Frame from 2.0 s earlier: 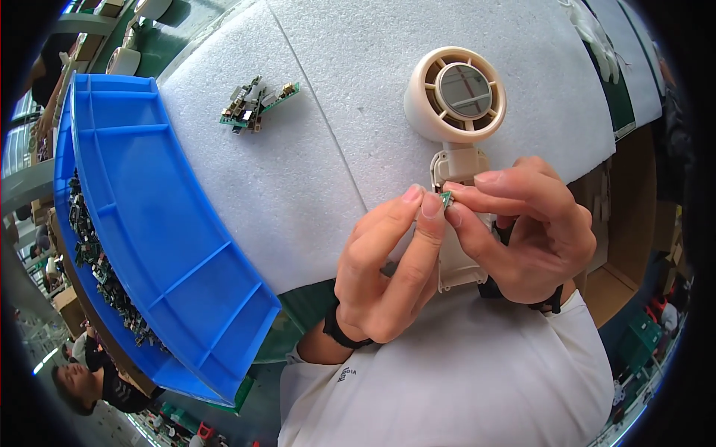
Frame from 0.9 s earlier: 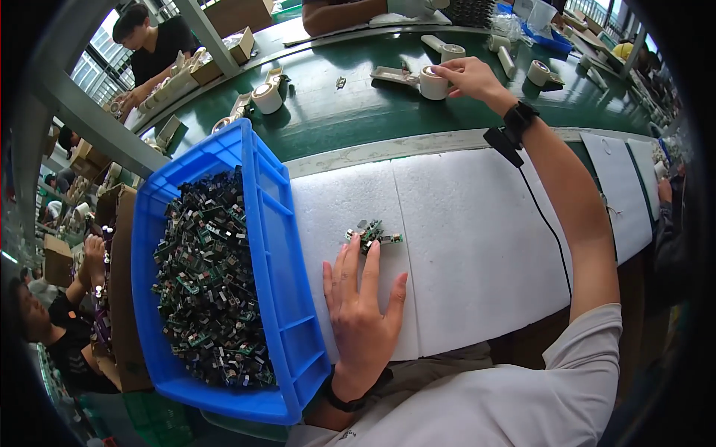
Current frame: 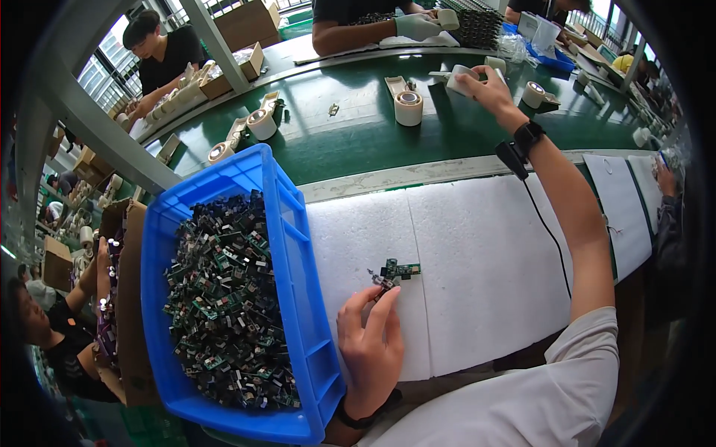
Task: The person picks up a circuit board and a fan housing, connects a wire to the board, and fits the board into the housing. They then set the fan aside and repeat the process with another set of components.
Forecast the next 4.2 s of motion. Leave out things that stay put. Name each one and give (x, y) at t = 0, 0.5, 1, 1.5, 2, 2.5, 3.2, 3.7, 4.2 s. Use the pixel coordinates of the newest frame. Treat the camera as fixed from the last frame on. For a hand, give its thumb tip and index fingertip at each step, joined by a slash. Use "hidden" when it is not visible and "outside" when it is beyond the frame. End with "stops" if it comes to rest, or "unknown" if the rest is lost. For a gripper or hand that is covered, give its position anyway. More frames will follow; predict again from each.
cream handheld fan housing: (461, 80) (524, 256) (496, 269) (491, 270) (496, 291) (488, 299) stops
small green circuit board: (386, 285) (423, 309) (424, 304) (468, 346) (457, 337) (443, 317) (449, 305) (463, 317) (444, 334)
left hand: (392, 311)/(394, 292) (410, 329)/(424, 313) (416, 322)/(424, 302) (452, 359)/(469, 337) (470, 357)/(472, 337) (449, 330)/(451, 319) (455, 321)/(457, 310) (462, 331)/(472, 320) (449, 343)/(441, 320)
right hand: (459, 76)/(468, 71) (528, 191)/(517, 210) (511, 299)/(503, 280) (488, 309)/(476, 297) (484, 334)/(478, 318) (471, 340)/(467, 325) (477, 342)/(466, 323) (475, 334)/(468, 321) (477, 328)/(472, 324)

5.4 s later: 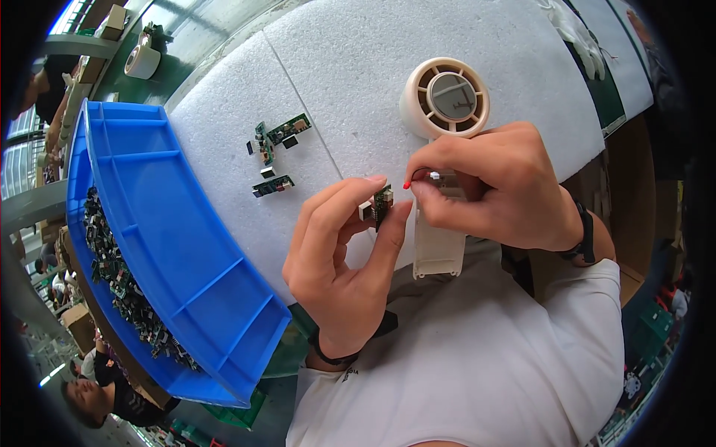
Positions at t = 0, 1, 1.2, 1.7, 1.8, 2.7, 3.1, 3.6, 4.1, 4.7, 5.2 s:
cream handheld fan housing: (444, 132) (452, 157) (451, 157) (447, 151) (446, 148) (442, 164) (448, 158) (442, 155) (441, 162) stops
small green circuit board: (379, 206) (419, 220) (425, 221) (418, 215) (415, 210) (402, 218) (412, 203) stops
left hand: (397, 207)/(373, 178) (403, 241)/(408, 201) (406, 246)/(416, 207) (400, 235)/(402, 200) (399, 235)/(401, 198) (393, 234)/(393, 203) (398, 229)/(398, 197) (399, 232)/(398, 195) (397, 232)/(396, 195) (397, 231)/(397, 199) (396, 225)/(399, 202)
right hand: (430, 185)/(422, 176) (443, 221)/(439, 204) (443, 231)/(441, 207) (446, 219)/(434, 194) (446, 214)/(431, 188) (451, 210)/(442, 201) (455, 198)/(461, 185) (449, 215)/(436, 194) (460, 210)/(440, 200) (462, 213)/(438, 195) (441, 215)/(424, 201)

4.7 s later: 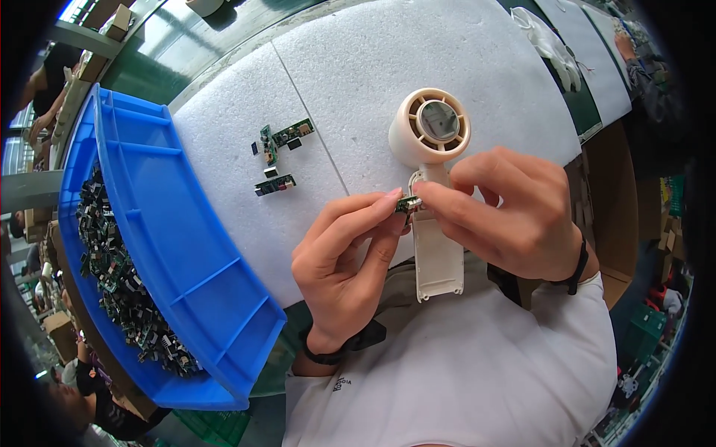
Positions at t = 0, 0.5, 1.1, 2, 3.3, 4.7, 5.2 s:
cream handheld fan housing: (433, 162) (433, 162) (433, 162) outside outside stops
cream handheld fan housing: (205, 6) (205, 6) (205, 6) (205, 6) (151, 47) outside (428, 89)
small green circuit board: (275, 184) (275, 184) (275, 184) (297, 201) (323, 224) (328, 222) (332, 241)
left hand: (392, 228)/(393, 194) (390, 225)/(394, 198) (395, 227)/(399, 209) (325, 201)/(305, 172) (337, 220)/(322, 210) (342, 211)/(328, 205) (346, 228)/(332, 226)
right hand: (452, 209)/(431, 190) (432, 212)/(418, 195) (419, 217)/(414, 203) outside (168, 71)/(171, 60) (247, 27)/(252, 24) (464, 163)/(472, 158)

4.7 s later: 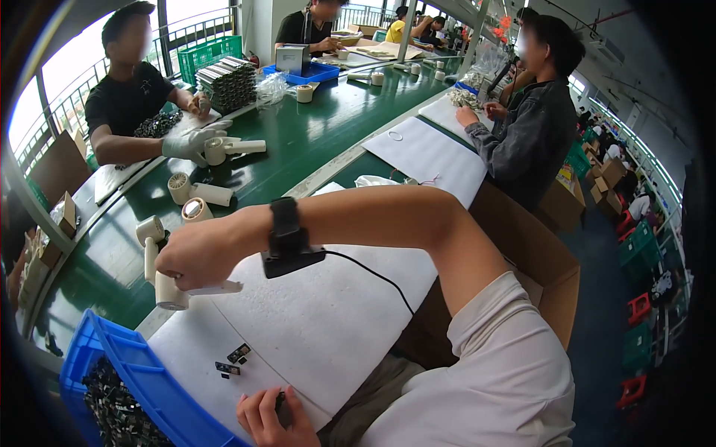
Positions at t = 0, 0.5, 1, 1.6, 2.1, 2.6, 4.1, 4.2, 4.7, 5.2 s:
cream handheld fan housing: (179, 291) (308, 296) (304, 317) (307, 322) (320, 323) (316, 325) (317, 336) (317, 336) (323, 341) (321, 341)
small green circuit board: (281, 402) (288, 412) hidden hidden (328, 398) (307, 378) (309, 373) (313, 372) (326, 379) (326, 378)
left hand: (288, 393)/(276, 392) (295, 402)/(284, 404) (362, 385)/(355, 381) (363, 390)/(359, 388) (345, 388)/(328, 386) (328, 380)/(303, 365) (318, 381)/(302, 363) (318, 383)/(303, 366) (328, 394)/(321, 373) (328, 394)/(319, 375)
right hand: (182, 283)/(184, 277) (347, 336)/(347, 334) (343, 359)/(341, 351) (338, 358)/(339, 350) (338, 361)/(326, 359) (337, 357)/(324, 353) (332, 363)/(323, 361) (334, 366)/(323, 363) (344, 379)/(334, 367) (341, 379)/(332, 368)

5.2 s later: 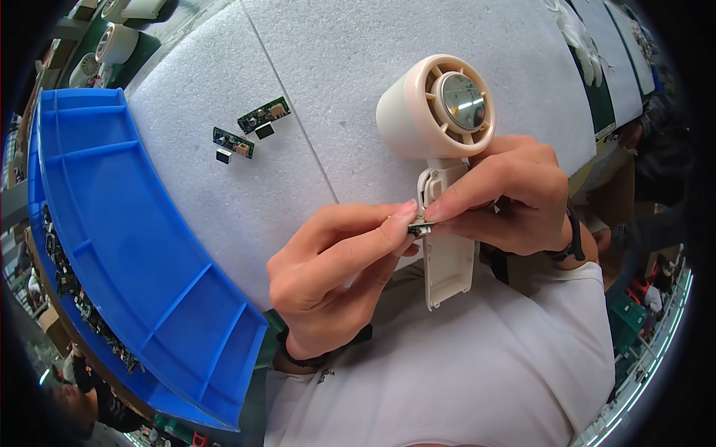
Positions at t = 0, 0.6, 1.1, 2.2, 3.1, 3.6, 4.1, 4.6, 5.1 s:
cream handheld fan housing: (443, 151) (438, 153) (438, 153) (438, 153) (438, 153) (438, 153) (438, 153) (398, 45) outside
small green circuit board: (421, 227) (408, 223) (422, 214) (395, 221) (370, 220) (372, 217) (395, 198) (350, 93) hidden
small green circuit board: (233, 143) (233, 143) (233, 143) (233, 143) (233, 143) (233, 143) (233, 143) (233, 143) (254, 159)
left hand: (394, 242)/(410, 213) (389, 240)/(401, 211) (396, 231)/(410, 202) (370, 231)/(384, 209) (347, 232)/(342, 203) (356, 232)/(347, 212) (374, 231)/(384, 195) (297, 191)/(278, 146) (303, 194)/(290, 167)
right hand: (433, 232)/(439, 211) (463, 242)/(455, 224) (437, 246)/(424, 243) (419, 215)/(433, 204) (407, 233)/(427, 220) (406, 238)/(427, 231) (448, 172)/(458, 120) (395, 41)/outside outside

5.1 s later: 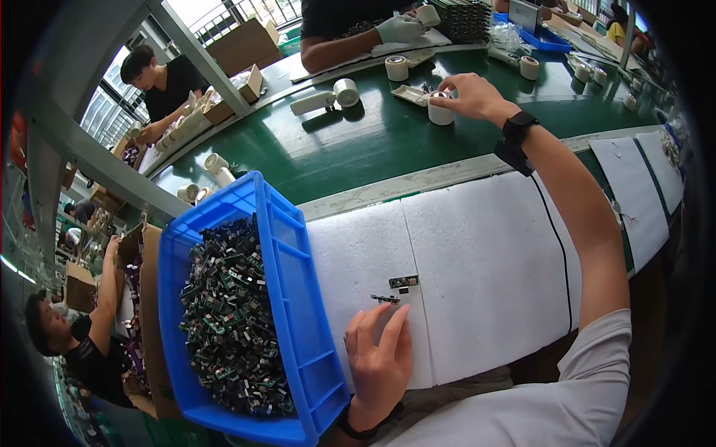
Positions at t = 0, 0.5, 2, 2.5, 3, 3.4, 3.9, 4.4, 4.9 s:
cream handheld fan housing: (402, 66) (378, 44) (508, 270) (510, 273) (501, 304) stops
small green circuit board: (385, 299) (395, 305) (386, 313) (418, 322) (456, 338) (462, 332) (456, 331) (463, 330) (469, 335)
left hand: (404, 328)/(403, 310) (412, 326)/(405, 313) (392, 326)/(400, 308) (406, 334)/(412, 318) (454, 348)/(455, 327) (465, 344)/(465, 318) (464, 338)/(455, 320) (459, 340)/(465, 317) (453, 345)/(462, 323)
right hand: (434, 102)/(444, 87) (382, 74)/(380, 41) (530, 275)/(507, 263) (505, 313)/(494, 301) (482, 344)/(478, 329) (485, 343)/(479, 326) (484, 342)/(478, 327) (486, 337)/(484, 330) (486, 337)/(487, 328)

